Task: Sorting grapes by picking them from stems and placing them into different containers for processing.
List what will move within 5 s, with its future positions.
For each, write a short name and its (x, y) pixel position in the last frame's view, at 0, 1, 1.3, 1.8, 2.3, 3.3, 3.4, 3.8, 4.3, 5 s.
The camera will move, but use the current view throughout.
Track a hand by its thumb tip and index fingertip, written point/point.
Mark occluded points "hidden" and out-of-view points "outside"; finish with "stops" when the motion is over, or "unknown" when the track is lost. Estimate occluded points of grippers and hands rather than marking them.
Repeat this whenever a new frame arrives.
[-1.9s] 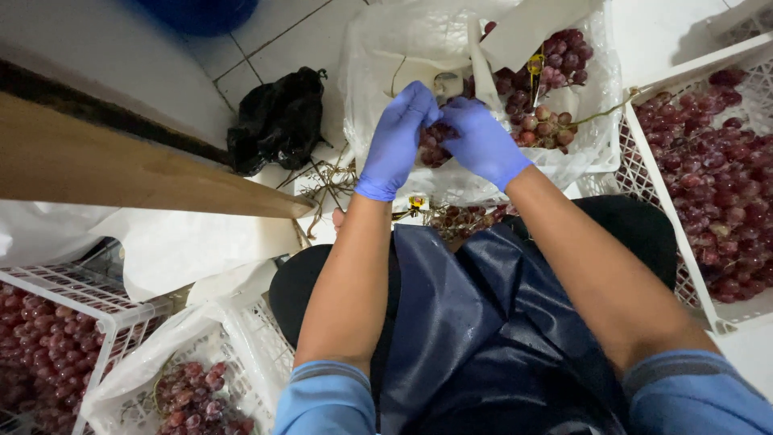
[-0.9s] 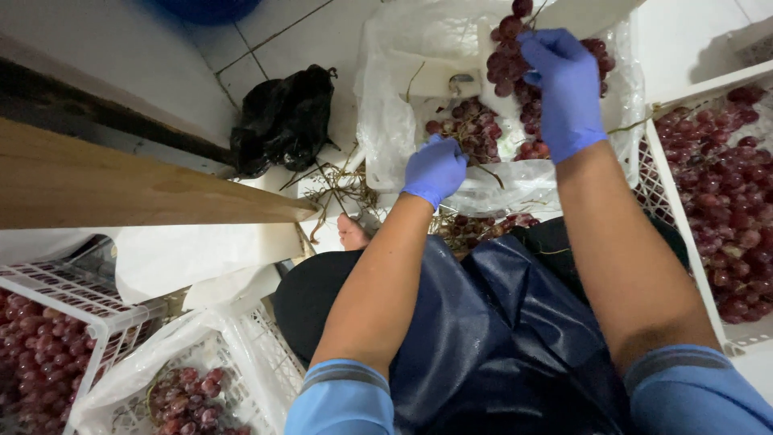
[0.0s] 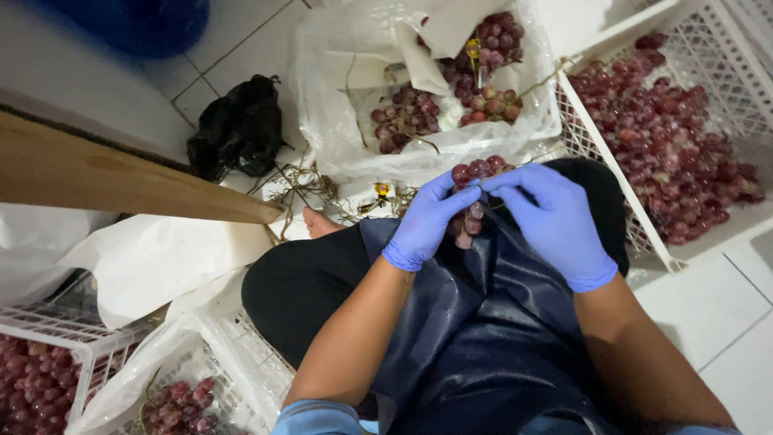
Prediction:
bunch of red grapes: (472, 196) (483, 216) (490, 223) (494, 219) (503, 226) (505, 241) (511, 245) (493, 244) (483, 237) (469, 226)
left hand: (479, 196)/(483, 184) (489, 204)/(492, 201) (502, 217)/(502, 213) (502, 220)/(507, 211) (506, 232)/(513, 232) (508, 245)/(508, 248) (511, 247)/(511, 251) (508, 218)/(510, 225) (495, 211)/(500, 209) (466, 186)/(472, 192)
right hand: (503, 190)/(491, 187) (527, 222)/(508, 224) (526, 227)/(516, 233) (663, 181)/(656, 168) (577, 217)/(565, 193) (517, 238)/(516, 241) (529, 230)/(523, 231) (717, 185)/(718, 182) (517, 217)/(515, 200) (657, 180)/(643, 173)

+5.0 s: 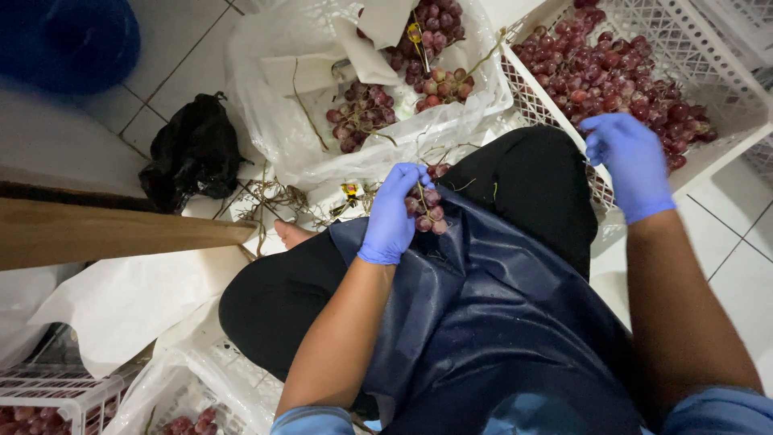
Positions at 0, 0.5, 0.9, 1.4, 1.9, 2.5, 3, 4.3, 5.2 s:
bunch of red grapes: (426, 209) (431, 213) (435, 209) (434, 217) (445, 198) (444, 210) (420, 193) (446, 221) (464, 225)
left hand: (415, 170)/(422, 174) (422, 176)/(429, 176) (424, 177)/(429, 176) (442, 184)/(439, 181) (452, 206)/(445, 194) (450, 202)/(451, 209) (405, 170)/(410, 166) (455, 205)/(453, 159) (462, 221)/(463, 215)
right hand: (601, 130)/(587, 125) (626, 131)/(612, 116) (606, 125)/(606, 103) (449, 209)/(442, 198) (456, 194)/(452, 188) (482, 192)/(471, 190) (529, 162)/(518, 140) (459, 217)/(448, 201) (477, 209)/(472, 212)

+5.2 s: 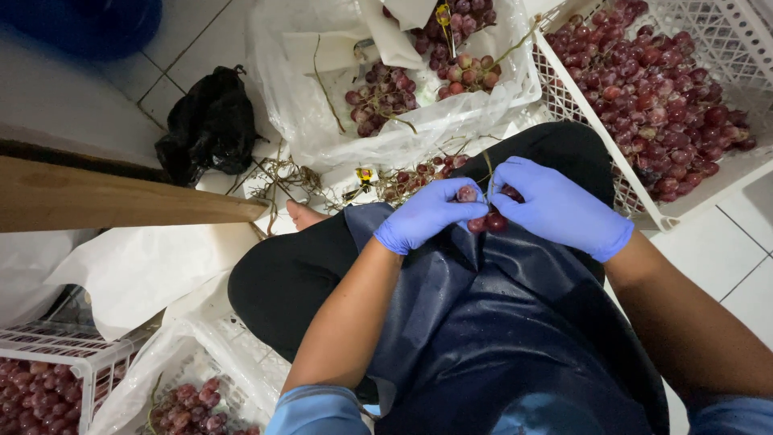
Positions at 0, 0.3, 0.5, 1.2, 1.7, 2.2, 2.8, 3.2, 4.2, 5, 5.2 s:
bunch of red grapes: (482, 211) (473, 205) (467, 196) (459, 195) (458, 179) (469, 183) (448, 189) (454, 190) (439, 168) hidden hidden
left hand: (480, 208)/(481, 202) (477, 203)/(475, 199) (473, 199)/(471, 195) (464, 193)/(465, 198) (464, 184)/(463, 178) (473, 193)/(473, 184) (454, 161)/(469, 163) (453, 162)/(470, 166) (445, 161)/(451, 157) (449, 180)/(442, 186) (438, 183)/(434, 186)
right hand: (498, 196)/(492, 198) (518, 175)/(507, 169) (479, 206)/(483, 192) (585, 156)/(576, 157) (584, 136)/(569, 116) (480, 199)/(481, 184) (540, 156)/(530, 157) (476, 185)/(474, 173) (475, 168)/(471, 142) (464, 186)/(459, 196) (451, 189)/(452, 195)

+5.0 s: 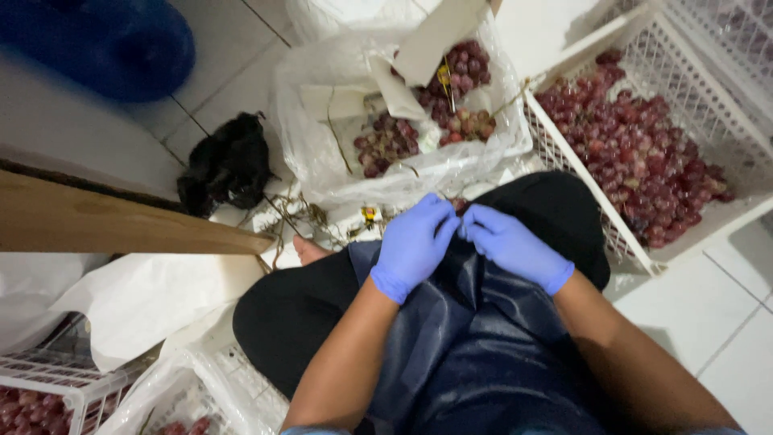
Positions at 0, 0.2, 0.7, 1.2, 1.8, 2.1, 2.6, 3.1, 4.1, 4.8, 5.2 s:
left hand: (455, 223)/(448, 228) (445, 225)/(441, 228) (439, 226)/(438, 229) (417, 224)/(417, 222) (449, 214)/(463, 207) (476, 220)/(484, 198) (387, 152)/(388, 129) (385, 165)/(391, 145) (391, 152)/(392, 155) (393, 157)/(393, 163) (400, 151)/(397, 161)
right hand: (468, 230)/(464, 239) (457, 231)/(457, 237) (450, 218)/(446, 227) (505, 175)/(490, 165) (445, 208)/(432, 211) (486, 189)/(479, 184) (671, 101)/(661, 96) (440, 127)/(432, 123) (396, 159)/(380, 136) (400, 157)/(400, 153) (407, 162)/(401, 150)

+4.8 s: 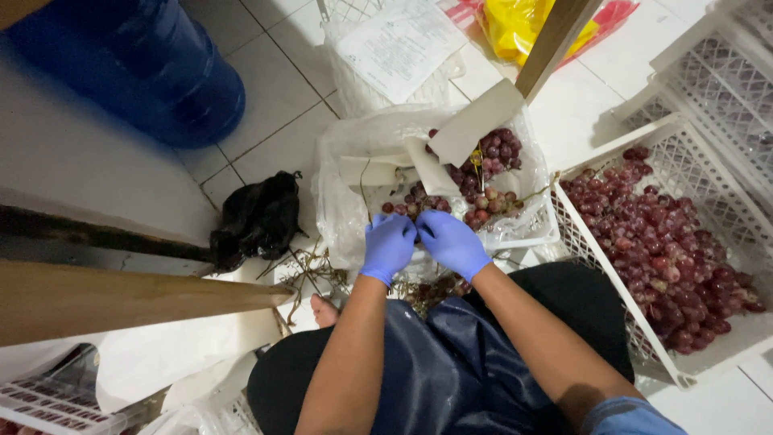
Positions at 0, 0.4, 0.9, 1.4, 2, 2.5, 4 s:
small cluster of red grapes: hidden hidden (412, 237) (411, 238) (420, 234) (422, 230) (452, 320)
left hand: (412, 231)/(411, 236) (419, 227)/(415, 235) (419, 223)/(413, 236) (400, 215)/(407, 221) (418, 235)/(417, 241) (415, 235)/(417, 241) (447, 329)/(448, 322)
right hand: (419, 234)/(419, 228) (425, 237)/(420, 225) (424, 232)/(424, 225) (424, 237)/(423, 231) (427, 242)/(424, 237) (430, 232)/(425, 231) (455, 330)/(455, 318)

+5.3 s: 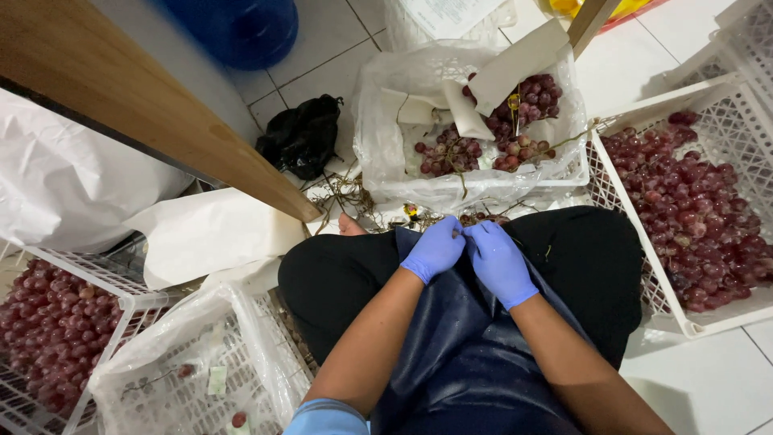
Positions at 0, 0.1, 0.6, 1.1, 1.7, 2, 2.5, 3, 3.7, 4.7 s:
small cluster of red grapes: (465, 236) (466, 238) (469, 239) (457, 229) (471, 220) hidden hidden hidden hidden hidden
bunch of dark red grapes: (452, 152) (452, 152) (452, 152) (452, 152) (452, 152) (452, 152) (460, 145) (461, 144) (511, 145) (473, 219)
left hand: (463, 238)/(462, 235) (462, 238)/(460, 236) (467, 239)/(465, 240) (450, 211)/(456, 215) (460, 205)/(466, 196) (458, 174)/(467, 167) (448, 162)/(458, 155) (453, 158)/(455, 161) (458, 147)/(458, 140) (469, 211)/(469, 218)
right hand: (471, 240)/(465, 233) (472, 241)/(466, 232) (473, 236)/(469, 239) (482, 227)/(476, 218) (481, 215)/(482, 215) (681, 187)/(680, 191) (525, 154)/(520, 148) (459, 168)/(464, 169) (527, 129)/(529, 127) (473, 215)/(476, 209)

